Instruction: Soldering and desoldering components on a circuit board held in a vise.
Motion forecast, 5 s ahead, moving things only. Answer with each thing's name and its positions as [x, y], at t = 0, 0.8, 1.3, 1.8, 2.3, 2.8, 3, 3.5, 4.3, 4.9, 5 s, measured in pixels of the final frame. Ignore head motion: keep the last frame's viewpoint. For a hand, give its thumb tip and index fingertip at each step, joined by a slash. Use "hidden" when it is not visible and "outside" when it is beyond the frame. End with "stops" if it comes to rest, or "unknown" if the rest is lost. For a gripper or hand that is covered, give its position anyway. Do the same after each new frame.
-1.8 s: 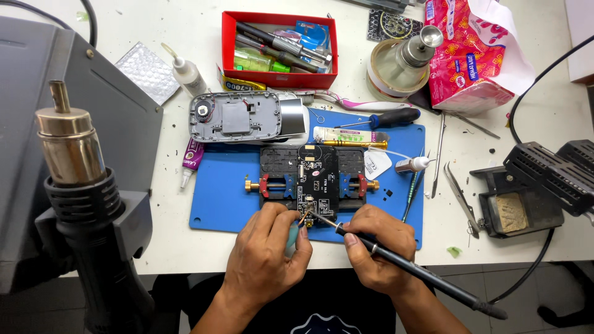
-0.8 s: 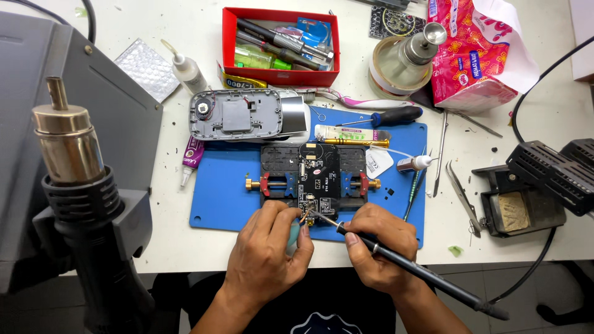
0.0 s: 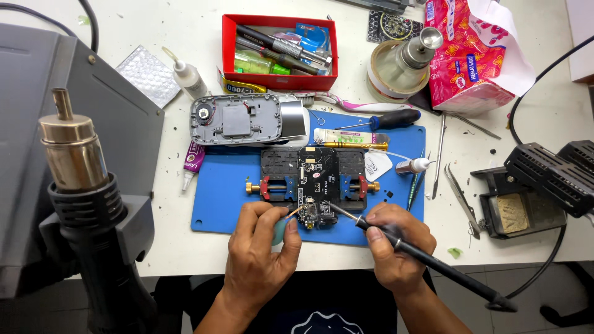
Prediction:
black soldering iron: [423, 258] [412, 271] [411, 269] [411, 267] [412, 259] stops
left hand: [292, 222]/[285, 212] [303, 220]/[297, 215] [298, 217]/[292, 213] [297, 217]/[291, 213] [296, 218]/[289, 212] [296, 218]/[289, 213] [295, 218]/[289, 213] [296, 219]/[290, 213] [303, 220]/[297, 215] stops
right hand: [372, 229]/[369, 224] [357, 240]/[354, 234] [351, 234]/[349, 232] [349, 235]/[345, 232] [349, 234]/[346, 231] [348, 235]/[344, 231] [349, 236]/[344, 231] [349, 234]/[343, 230] [354, 236]/[349, 232] [352, 231]/[347, 227] [351, 232]/[346, 228]

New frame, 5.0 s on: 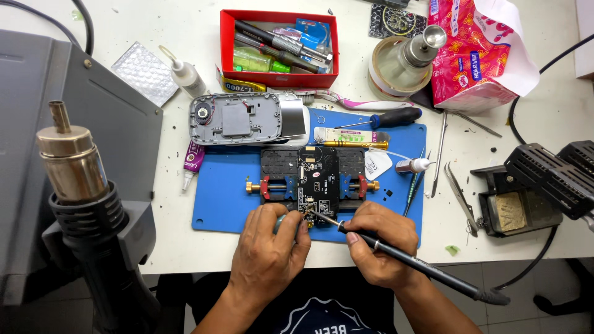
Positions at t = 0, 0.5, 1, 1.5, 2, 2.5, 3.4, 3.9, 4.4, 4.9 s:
black soldering iron: [408, 259] [407, 264] [406, 267] [405, 266] [407, 263] [406, 264] [405, 261] [408, 262] [407, 261] [418, 246]
teal desoldering wick spool: [280, 225] [283, 225] [283, 226] [284, 227] [290, 233] [290, 234] [285, 230] [285, 231] [288, 233] [277, 233]
left hand: [303, 221]/[298, 217] [306, 224]/[300, 218] [306, 225]/[300, 217] [305, 225]/[301, 217] [304, 226]/[300, 219] [302, 224]/[298, 216] [303, 225]/[299, 216] [305, 229]/[301, 219] [301, 224]/[299, 218] [288, 221]/[285, 215]
right hand: [350, 233]/[345, 228] [348, 230]/[346, 229] [350, 232]/[346, 230] [347, 230]/[343, 229] [347, 231]/[344, 230] [346, 230]/[343, 229] [347, 229]/[344, 227] [350, 230]/[346, 229] [348, 231]/[345, 230] [376, 222]/[371, 215]

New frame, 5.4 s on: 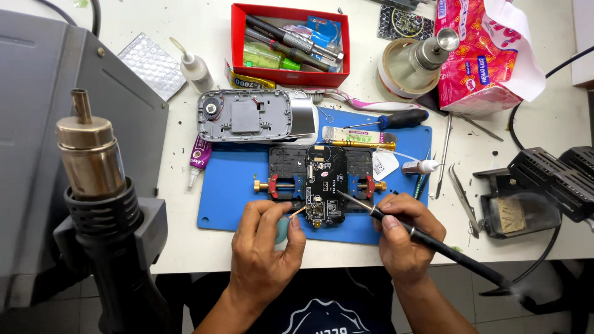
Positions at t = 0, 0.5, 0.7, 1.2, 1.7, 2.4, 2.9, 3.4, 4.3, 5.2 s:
black soldering iron: [432, 244] [433, 248] [433, 246] [433, 245] [434, 251] [437, 261] [438, 260] [443, 263] [460, 260] [448, 196]
teal desoldering wick spool: [281, 230] [287, 232] [287, 230] [291, 229] [302, 228] [310, 230] [310, 227] [314, 228] [313, 229] [327, 225]
left hand: [293, 219]/[289, 206] [299, 220]/[293, 211] [298, 218]/[294, 208] [303, 217]/[298, 214] [313, 216]/[306, 212] [330, 216]/[323, 211] [329, 217]/[321, 207] [331, 222]/[320, 206] [329, 224]/[320, 205] [344, 222]/[336, 201]
right hand: [388, 218]/[385, 211] [389, 223]/[385, 215] [391, 222]/[387, 215] [390, 222]/[386, 216] [389, 226]/[385, 220] [386, 229]/[384, 224] [387, 231]/[385, 224] [389, 233]/[386, 228] [434, 251]/[423, 223] [412, 176]/[437, 165]

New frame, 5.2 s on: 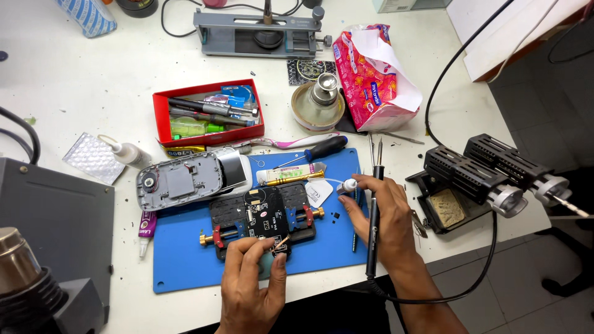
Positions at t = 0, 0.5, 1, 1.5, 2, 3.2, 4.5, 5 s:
black soldering iron: [375, 210] [369, 233] [349, 248] [346, 249] [346, 249] [346, 248] [361, 234] [353, 244]
teal desoldering wick spool: [265, 264] [234, 268] [232, 274] [244, 272] [245, 273] [244, 273] [249, 274] [288, 273]
small white-capped flux bottle: [347, 186] [333, 215] [303, 240] [302, 242] [303, 242] [301, 238] [311, 223] [307, 225]
left hand: [280, 258]/[271, 241] [249, 257]/[238, 245] [246, 263]/[237, 251] [259, 262]/[250, 250] [259, 264]/[250, 250] [257, 262]/[250, 250] [265, 266]/[255, 249] [306, 264]/[304, 227]
right hand: [343, 199]/[357, 185] [331, 223]/[347, 218] [313, 247]/[322, 235] [310, 251]/[319, 237] [310, 250]/[319, 236] [308, 245]/[321, 233] [323, 232]/[331, 216] [313, 242]/[318, 223]

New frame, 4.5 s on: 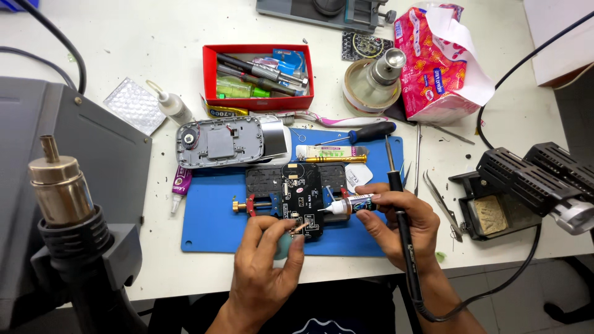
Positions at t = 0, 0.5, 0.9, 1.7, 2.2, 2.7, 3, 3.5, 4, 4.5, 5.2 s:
black soldering iron: [403, 225] [396, 233] [398, 220] [405, 201] [405, 202] [444, 211] [430, 233] [411, 263] [411, 268] [410, 268] [403, 274]
teal desoldering wick spool: [283, 246] [326, 251] [325, 250] [293, 240] [315, 242] [327, 234] [286, 241] [273, 239] [284, 233] [287, 232] [294, 240]
small white-capped flux bottle: [350, 205] [349, 206] [363, 188] [379, 171] [385, 169] stops
teal-handled tweezers: [399, 187] [399, 187] [399, 187] [389, 209] [389, 208] [402, 206] [394, 213] [398, 197] stops
left hand: [300, 240]/[292, 222] [347, 245]/[346, 207] [345, 247]/[349, 211] [311, 234]/[306, 219] [332, 238]/[328, 222] [342, 226]/[337, 207] [302, 231]/[296, 223] [297, 235]/[292, 226] [306, 231]/[300, 226] [307, 229]/[301, 227] [307, 234]/[298, 218]
right hand: [361, 217]/[373, 201] [352, 224]/[362, 206] [361, 205]/[371, 180] [373, 184]/[389, 175] [378, 181]/[394, 177] [428, 186]/[432, 168] [414, 220]/[422, 188] [359, 241]/[355, 227] [351, 240]/[350, 233] [344, 240]/[344, 234] [340, 241]/[342, 238]

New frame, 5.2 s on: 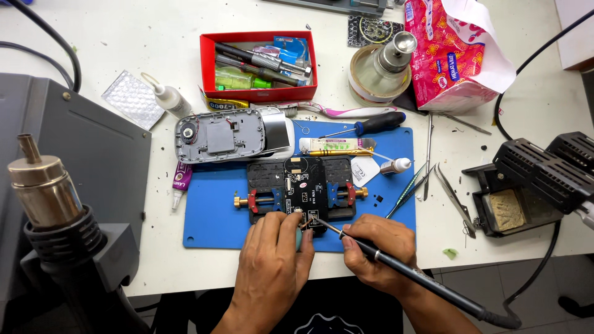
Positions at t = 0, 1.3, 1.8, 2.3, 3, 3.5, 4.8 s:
teal desoldering wick spool: [296, 237] [281, 231] stops

